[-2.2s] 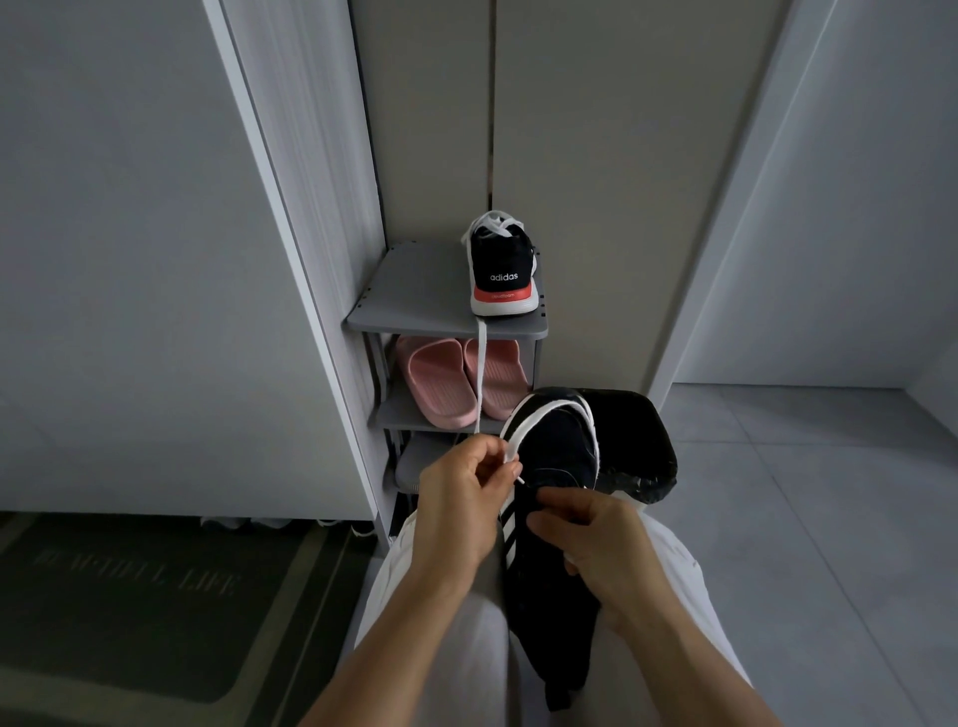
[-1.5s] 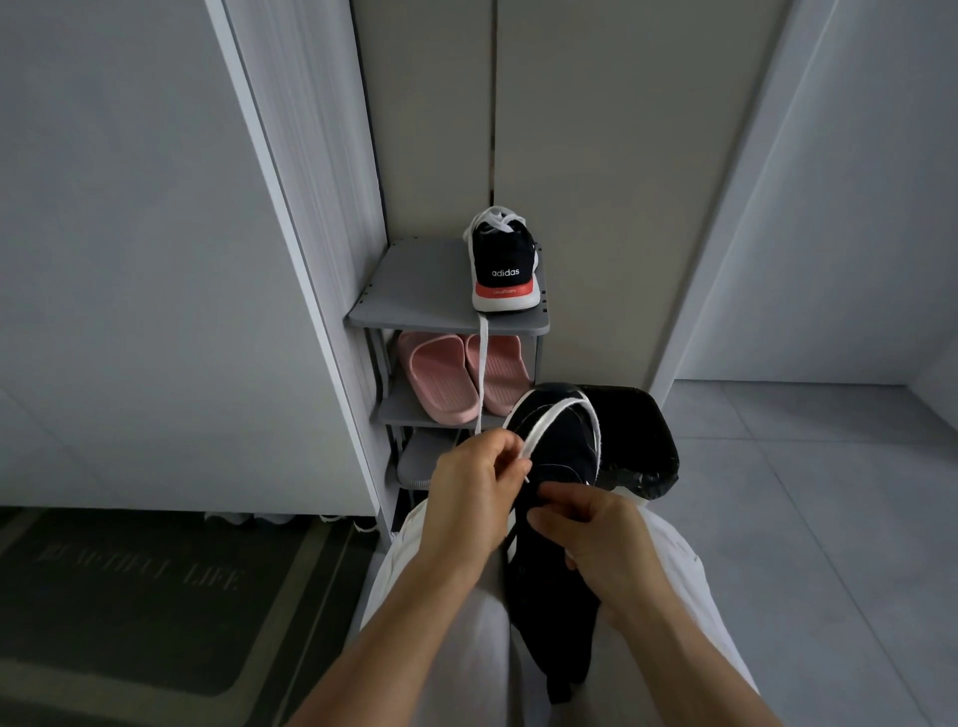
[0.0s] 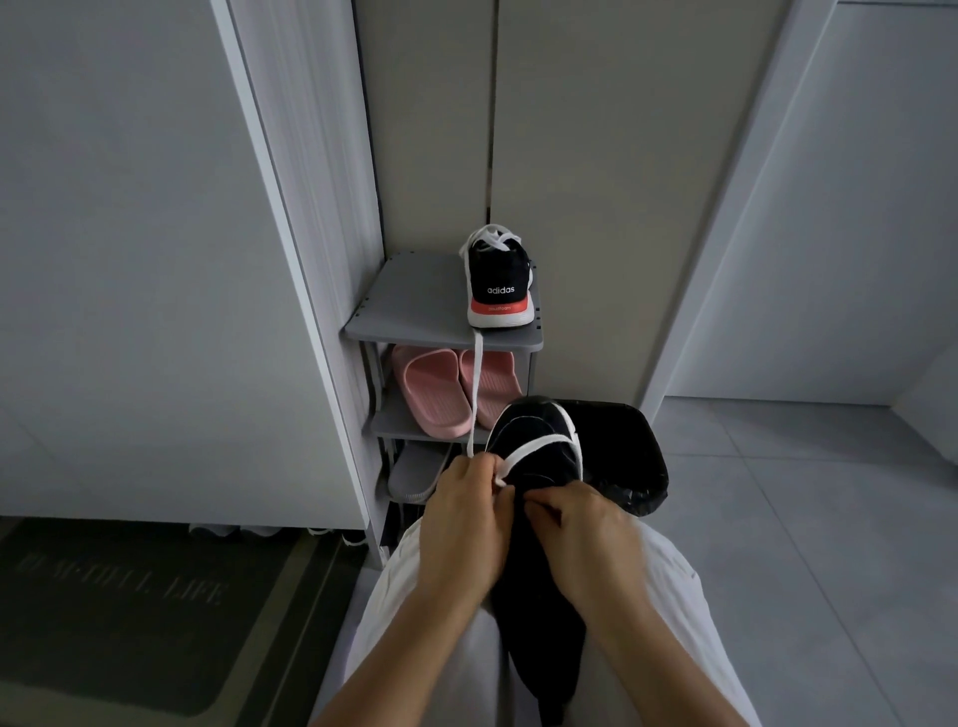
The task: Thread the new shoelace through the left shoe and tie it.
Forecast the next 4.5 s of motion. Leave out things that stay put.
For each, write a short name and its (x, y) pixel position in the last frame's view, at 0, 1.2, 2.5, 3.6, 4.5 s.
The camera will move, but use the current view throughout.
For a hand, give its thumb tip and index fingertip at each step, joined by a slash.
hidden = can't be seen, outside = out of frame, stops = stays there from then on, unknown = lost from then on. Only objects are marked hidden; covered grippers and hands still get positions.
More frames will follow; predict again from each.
black sneaker with white stripes: (531, 552) (516, 549) (537, 545) (542, 530) (539, 527)
white shoelace: (536, 444) (541, 446) (559, 481) (520, 414) (545, 426)
left hand: (507, 472)/(502, 454) (496, 468)/(492, 471) (532, 476)/(524, 468) (526, 499)/(512, 542) (487, 443)/(484, 459)
right hand: (530, 495)/(513, 496) (518, 520)/(486, 519) (619, 561)/(617, 565) (517, 414)/(526, 403) (587, 408)/(587, 401)

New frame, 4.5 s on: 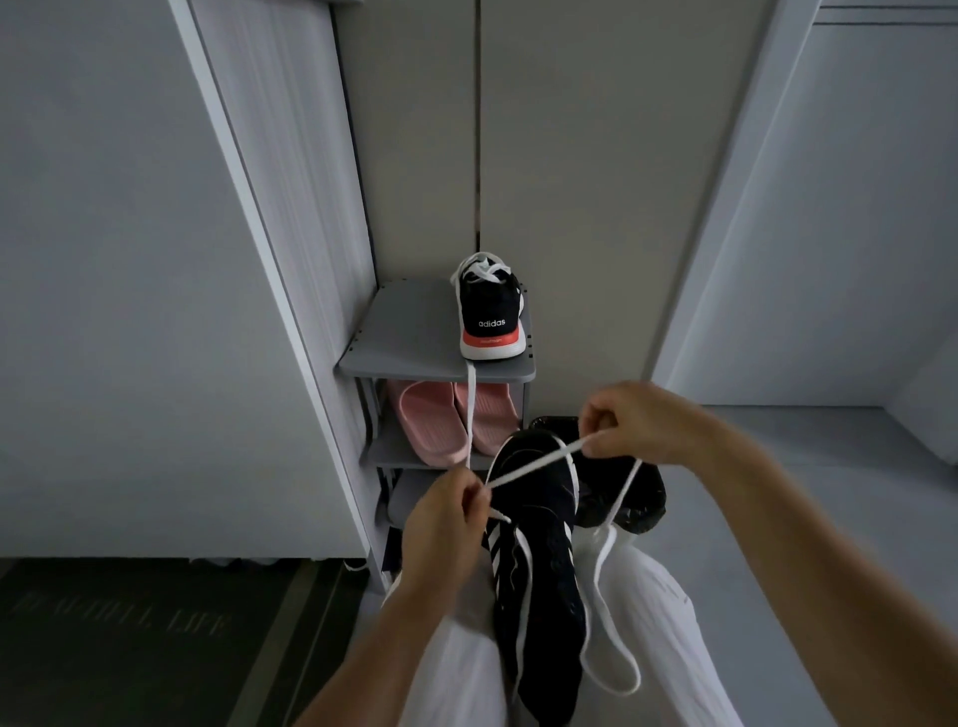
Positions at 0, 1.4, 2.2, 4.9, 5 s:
white shoelace: (539, 463) (453, 424) (460, 412) (536, 451) (543, 488)
left hand: (483, 480)/(480, 497) (350, 389)/(369, 406) (399, 341)/(417, 350) (518, 454)/(517, 438) (523, 483)/(527, 466)
right hand: (580, 445)/(579, 439) (583, 406)/(590, 415) (555, 596)/(561, 601) unknown

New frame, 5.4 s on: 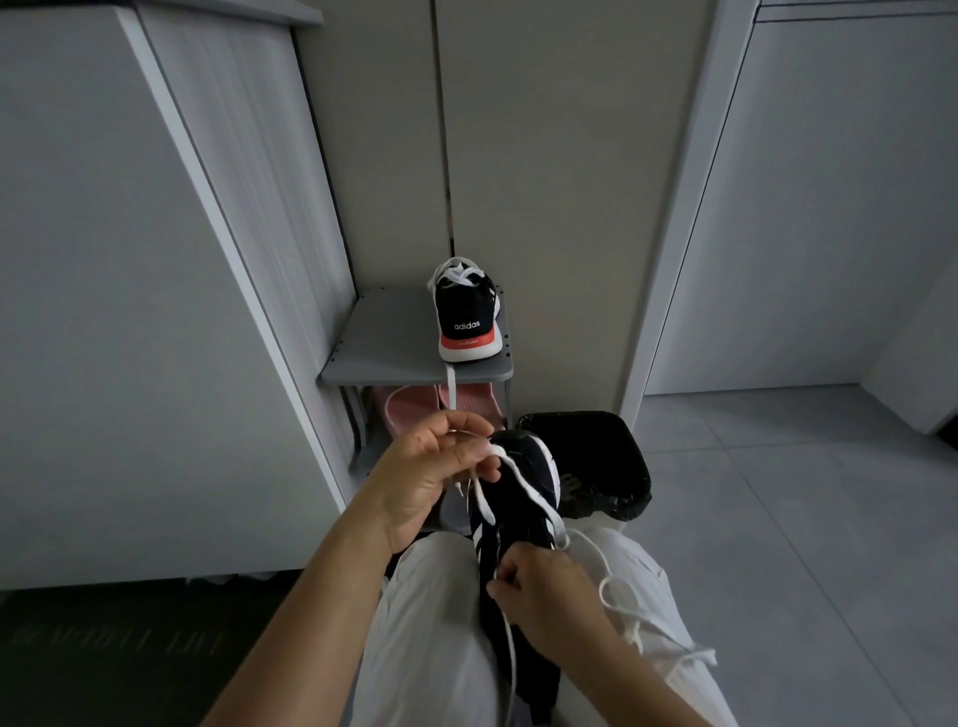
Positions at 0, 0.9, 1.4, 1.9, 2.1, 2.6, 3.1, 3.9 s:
black sneaker with white stripes: (516, 534) (516, 534) (516, 534) (516, 534) (516, 534) (516, 534) (516, 534) (528, 552)
white shoelace: (506, 457) (523, 467) (514, 397) (536, 365) (568, 361) (611, 398) (537, 464) (575, 541)
left hand: (491, 451)/(496, 434) (464, 478)/(469, 461) (413, 382)/(436, 381) (462, 333)/(478, 342) (502, 350)/(500, 320) (501, 491)/(518, 502) (532, 447)/(516, 451) (518, 525)/(525, 511)
right hand: (489, 568)/(499, 569) (568, 479)/(576, 477) (609, 407)/(611, 431) (610, 390)/(606, 423) (620, 350)/(611, 389) (761, 191)/(750, 224) (525, 399)/(525, 407) (561, 515)/(567, 521)

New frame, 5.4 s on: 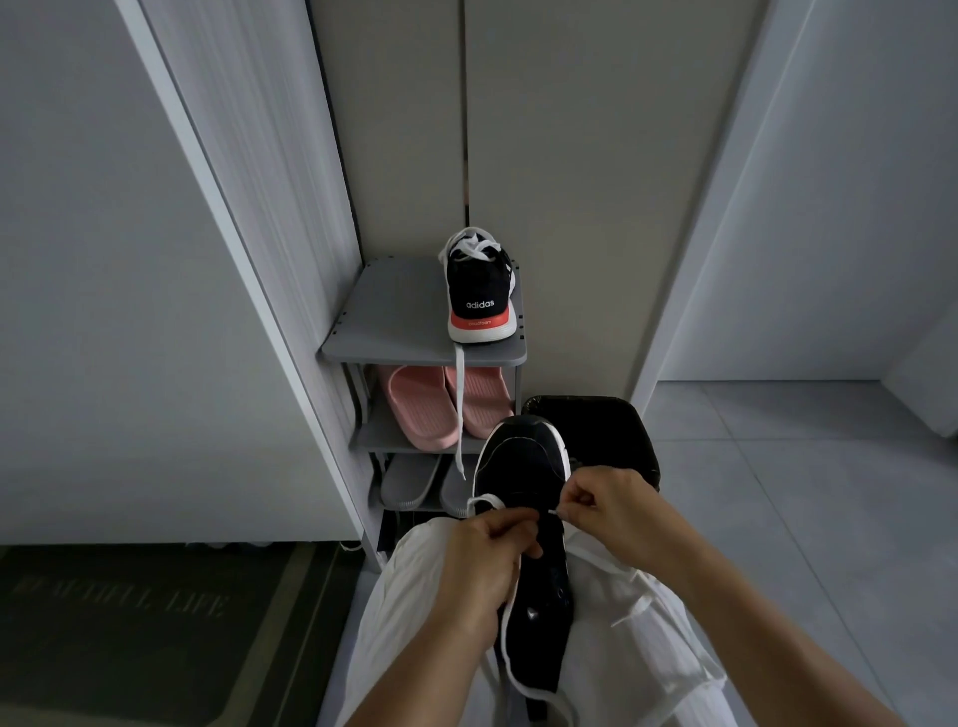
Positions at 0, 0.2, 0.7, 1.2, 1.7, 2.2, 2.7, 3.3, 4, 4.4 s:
black sneaker with white stripes: (542, 567) (550, 571) (545, 555) (545, 559) (544, 558) (530, 519) (522, 523) (524, 518) (525, 519) (532, 514)
white shoelace: (576, 540) (580, 550) (578, 550) (574, 541) (570, 548) (586, 562) (577, 549) (577, 560) (577, 555) (570, 536)
left hand: (530, 524)/(545, 511) (530, 542)/(547, 530) (538, 559)/(547, 536) (540, 566)/(551, 535) (539, 566)/(553, 529) (550, 543)/(556, 514) (543, 554)/(545, 521) (549, 556)/(552, 521) (548, 560)/(551, 523) (545, 534)/(550, 524)
right hand: (553, 500)/(565, 514) (554, 511)/(567, 525) (571, 540)/(572, 546) (573, 535)/(570, 537) (560, 524)/(560, 535) (562, 507)/(562, 517) (562, 501)/(558, 511) (560, 499)/(561, 511) (556, 498)/(558, 514) (567, 524)/(565, 531)

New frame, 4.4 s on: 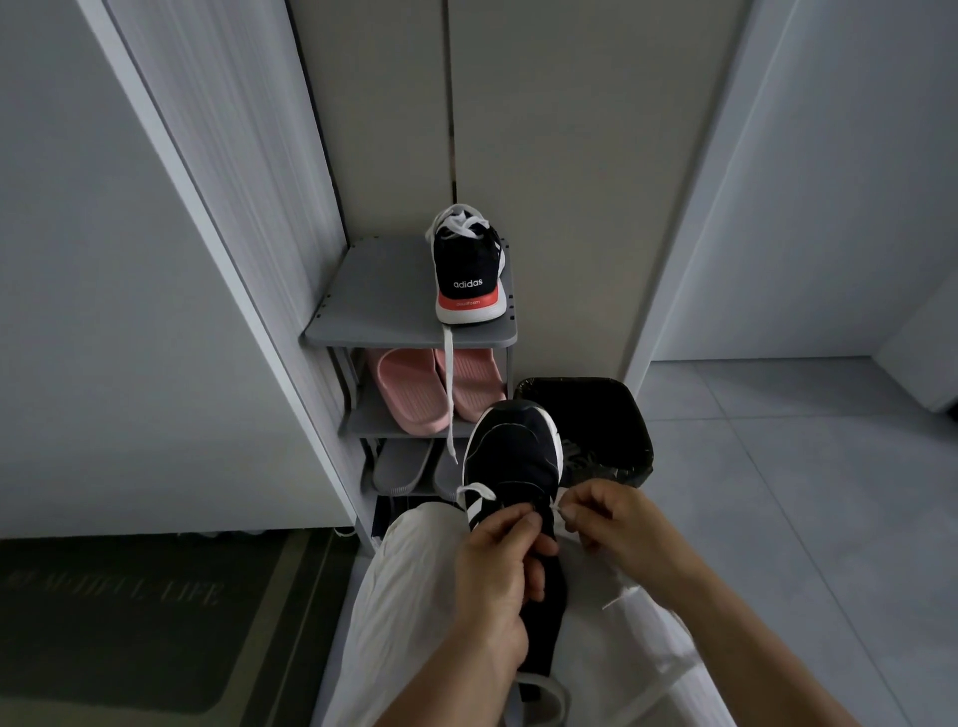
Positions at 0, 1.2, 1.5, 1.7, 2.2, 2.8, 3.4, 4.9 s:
black sneaker with white stripes: (524, 498) (520, 509) (529, 520) (517, 503) (513, 503) (510, 501) (517, 501) (522, 545)
white shoelace: (563, 519) (561, 526) (560, 513) (575, 539) (576, 536) (553, 492) (571, 539) (548, 512)
left hand: (537, 517)/(542, 507) (541, 542)/(546, 516) (533, 533)/(533, 500) (541, 522)/(551, 499) (546, 527)/(556, 496) (551, 523)/(548, 486) (535, 532)/(539, 494) (459, 610)/(460, 595)
right hand: (560, 506)/(557, 513) (555, 519)/(553, 525) (555, 502)/(554, 505) (554, 487)/(552, 488) (581, 521)/(575, 511) (545, 479)/(541, 491) (531, 477)/(531, 488) (555, 517)/(557, 508)

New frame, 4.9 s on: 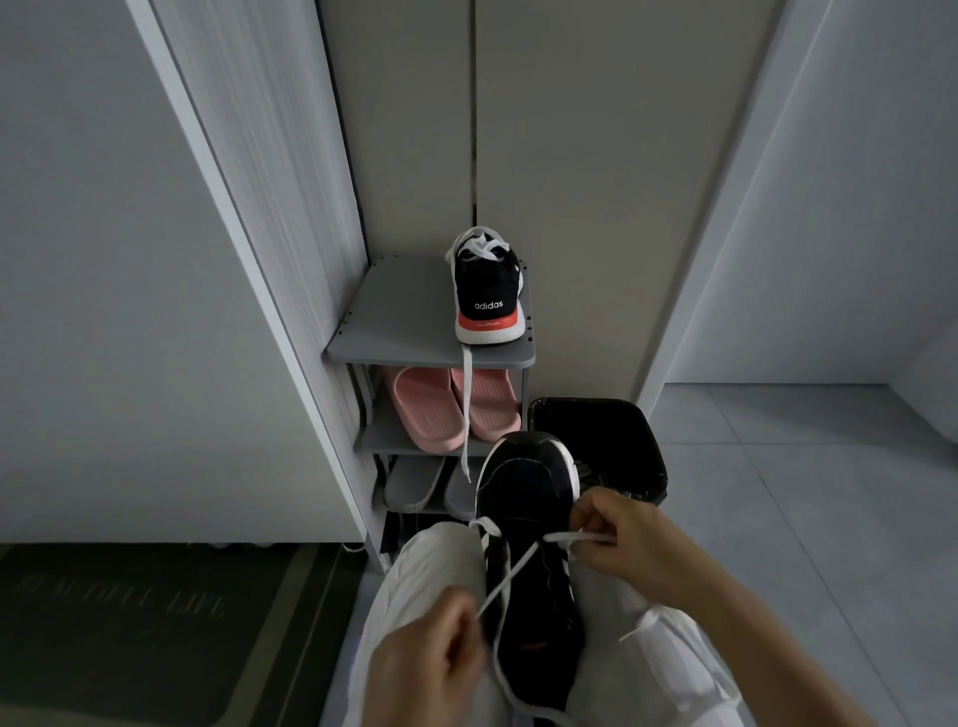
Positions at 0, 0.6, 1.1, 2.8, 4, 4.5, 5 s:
white shoelace: (566, 537) (599, 481) (592, 347) (598, 499) (553, 541) (544, 555) (537, 511)
left hand: (476, 634)/(478, 619) (473, 472)/(479, 502) (468, 511)/(477, 519) (488, 642)/(478, 611) (542, 654)/(532, 628) (532, 630)/(513, 634) (508, 495)/(510, 490)
right hand: (573, 542)/(574, 533) (624, 422)/(614, 402) (616, 294)/(604, 282) (680, 496)/(668, 495) (650, 501)/(653, 495) (555, 611)/(555, 659) (490, 713)/(552, 700)

